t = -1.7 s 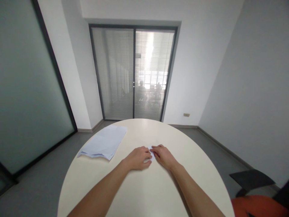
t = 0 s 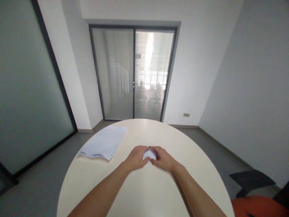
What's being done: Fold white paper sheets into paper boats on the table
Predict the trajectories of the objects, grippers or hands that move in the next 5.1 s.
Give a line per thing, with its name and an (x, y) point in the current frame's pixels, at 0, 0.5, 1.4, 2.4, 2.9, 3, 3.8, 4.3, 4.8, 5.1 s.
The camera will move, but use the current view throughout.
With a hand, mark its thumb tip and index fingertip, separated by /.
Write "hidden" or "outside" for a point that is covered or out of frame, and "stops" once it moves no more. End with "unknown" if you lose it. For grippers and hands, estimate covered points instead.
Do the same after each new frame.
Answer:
folded white paper boat: (149, 155) (150, 151) (150, 155) (150, 148) (151, 148) (151, 148) (149, 146) (147, 141) (147, 143) (148, 148)
left hand: (148, 158)/(150, 150) (148, 154)/(151, 145) (148, 146)/(148, 146) (146, 148)/(148, 144) (147, 146)/(150, 145) (147, 146)/(149, 145) (141, 139)/(142, 140) (136, 136)/(137, 137) unknown
right hand: (152, 160)/(149, 148) (151, 155)/(151, 141) (150, 148)/(148, 144) (153, 152)/(150, 145) (154, 146)/(151, 143) (154, 146)/(152, 141) (158, 142)/(157, 141) (161, 141)/(161, 141) (161, 142)/(161, 143) (160, 146)/(158, 146)

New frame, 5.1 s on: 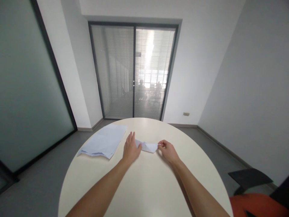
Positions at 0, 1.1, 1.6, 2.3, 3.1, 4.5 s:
left hand: (139, 144)/(135, 133) (144, 150)/(146, 145) (146, 152)/(145, 145) (142, 149)/(140, 142) (143, 149)/(145, 145) (142, 149)/(138, 136)
right hand: (159, 145)/(158, 145) (145, 156)/(146, 146) (145, 158)/(146, 146) (146, 160)/(149, 147) (152, 154)/(154, 146) (160, 148)/(157, 146)

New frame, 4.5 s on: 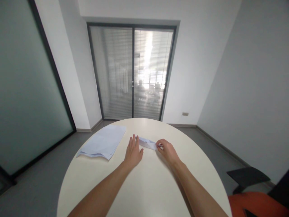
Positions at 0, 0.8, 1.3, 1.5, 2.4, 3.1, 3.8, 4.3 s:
folded white paper boat: (148, 143) (170, 132) (175, 131) (176, 131) (177, 131) (179, 134) stops
white paper sheet: (103, 142) (103, 142) (103, 142) (103, 142) (103, 142) (106, 139) (134, 138) (152, 151)
left hand: (141, 149)/(137, 136) (141, 149)/(138, 138) (141, 148)/(138, 139) (141, 148)/(138, 139) (139, 146)/(137, 138) (117, 141)/(117, 142) (139, 147)/(142, 147) (148, 152)/(149, 149)
right hand: (160, 147)/(156, 146) (178, 138)/(176, 136) (181, 136)/(182, 133) (179, 136)/(182, 133) (180, 134)/(184, 131) (161, 145)/(161, 143) (164, 138)/(165, 135) unknown

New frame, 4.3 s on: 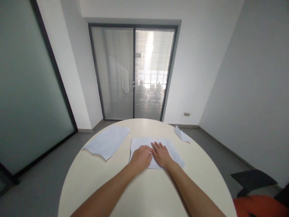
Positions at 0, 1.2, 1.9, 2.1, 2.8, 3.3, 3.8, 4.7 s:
white paper sheet: (154, 153) (153, 159) (152, 159) (152, 158) (150, 154) (152, 153) (153, 154) (155, 160)
left hand: (151, 154)/(151, 151) (147, 153)/(143, 144) (145, 151)/(143, 144) (147, 154)/(145, 146) (143, 151)/(142, 143) (143, 150)/(142, 143) (143, 151)/(142, 143) (147, 156)/(146, 147)

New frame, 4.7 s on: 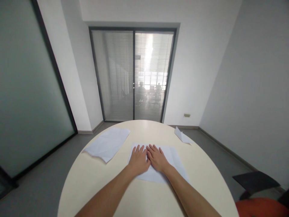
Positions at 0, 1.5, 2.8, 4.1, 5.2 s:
white paper sheet: (156, 163) (149, 157) (155, 165) (151, 155) (146, 138)
left hand: (149, 158)/(147, 149) (141, 151)/(137, 145) (149, 158)/(148, 149) (142, 153)/(141, 148) unknown
right hand: (149, 152)/(148, 146) (158, 152)/(163, 144) (162, 150)/(163, 144) (167, 149)/(171, 144) (163, 142)/(160, 141)

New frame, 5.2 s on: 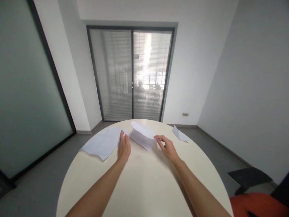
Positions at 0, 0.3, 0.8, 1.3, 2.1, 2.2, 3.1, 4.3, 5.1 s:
white paper sheet: (142, 136) (139, 142) (139, 149) (153, 165) (155, 168) (155, 168) (154, 174) (154, 161) (142, 148)
right hand: (158, 140)/(155, 139) (148, 151)/(144, 151) (154, 145)/(152, 145) (158, 146)/(159, 139) (160, 141)/(160, 136) (160, 142)/(160, 137) (160, 143)/(160, 138) (153, 150)/(153, 143) (151, 162)/(149, 150)

